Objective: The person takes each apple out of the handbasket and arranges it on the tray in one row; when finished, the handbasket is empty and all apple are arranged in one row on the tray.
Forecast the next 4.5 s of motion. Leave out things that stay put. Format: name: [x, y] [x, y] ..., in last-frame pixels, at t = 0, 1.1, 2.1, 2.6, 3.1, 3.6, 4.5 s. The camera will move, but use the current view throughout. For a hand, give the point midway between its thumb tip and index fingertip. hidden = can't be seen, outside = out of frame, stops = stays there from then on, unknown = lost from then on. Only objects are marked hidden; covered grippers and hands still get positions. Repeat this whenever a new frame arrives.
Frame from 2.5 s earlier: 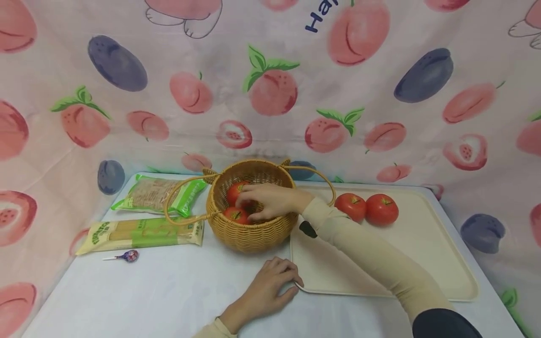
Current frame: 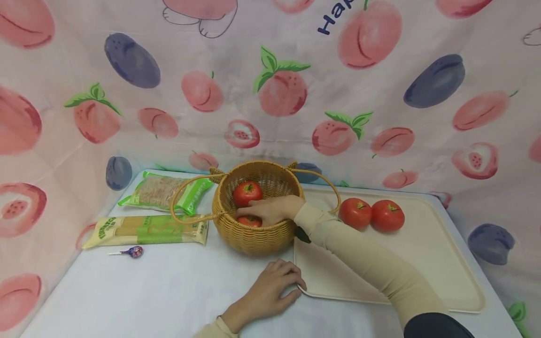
red apple: [249, 221] [244, 207] [263, 196] [286, 192] [319, 196] [334, 201] [355, 202]
right hand: [242, 225] [237, 209] [258, 194] [282, 190] [316, 192] [331, 198] [350, 198]

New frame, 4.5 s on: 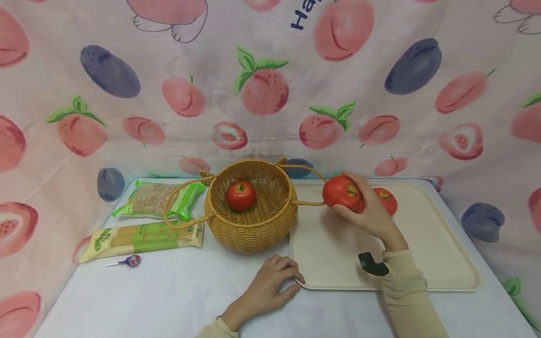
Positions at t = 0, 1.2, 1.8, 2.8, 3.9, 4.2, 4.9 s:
red apple: [342, 193] [373, 188] [387, 188] [406, 190] [412, 190] [415, 193] [414, 200]
right hand: [339, 190] [372, 182] [386, 180] [407, 181] [412, 181] [416, 183] [416, 191]

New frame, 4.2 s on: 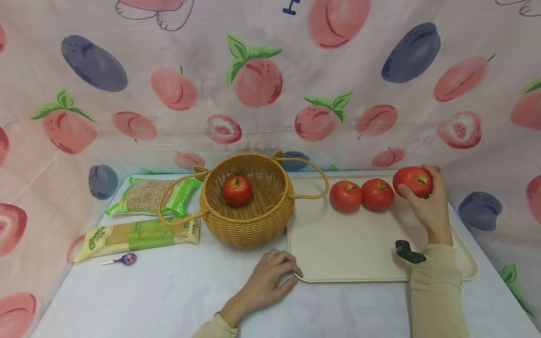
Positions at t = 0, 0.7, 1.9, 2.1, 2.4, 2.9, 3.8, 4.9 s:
red apple: [413, 183] [412, 191] [406, 192] [402, 192] stops
right hand: [414, 174] [413, 181] [407, 184] [404, 184] [401, 184] [402, 184] [392, 170] [304, 177]

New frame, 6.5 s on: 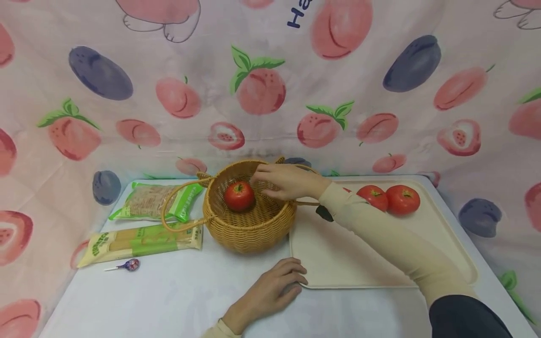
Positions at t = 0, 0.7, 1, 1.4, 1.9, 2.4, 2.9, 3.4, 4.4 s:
right hand: [259, 189] [249, 172] [240, 184] [239, 193] [232, 195] [227, 199] [229, 199] [233, 205] [230, 205]

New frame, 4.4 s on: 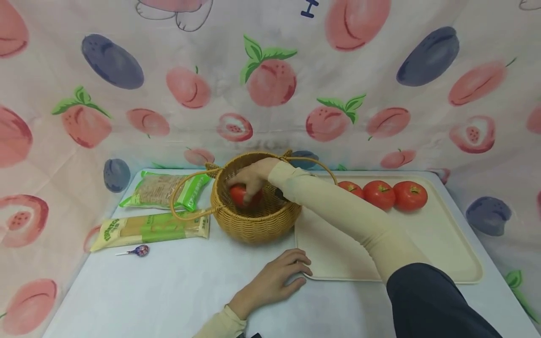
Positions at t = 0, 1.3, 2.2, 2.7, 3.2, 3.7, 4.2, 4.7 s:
red apple: [241, 194] [260, 173] [288, 164] [313, 164] [340, 168] [363, 171] [381, 176] [400, 175]
right hand: [237, 196] [255, 174] [282, 162] [306, 161] [334, 167] [359, 171] [376, 175] [393, 173]

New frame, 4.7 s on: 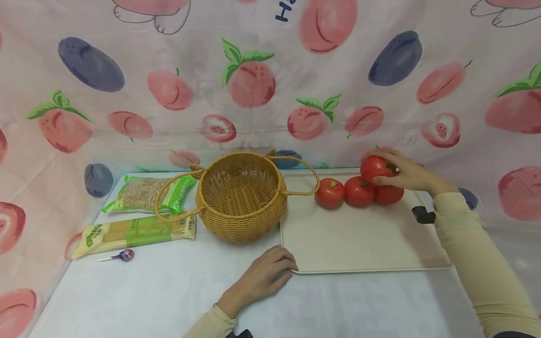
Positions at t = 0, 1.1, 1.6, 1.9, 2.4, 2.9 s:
red apple: [377, 170] [409, 171] [415, 174] [416, 181] [412, 188] [412, 188]
right hand: [371, 168] [404, 166] [410, 168] [410, 177] [406, 183] [408, 183]

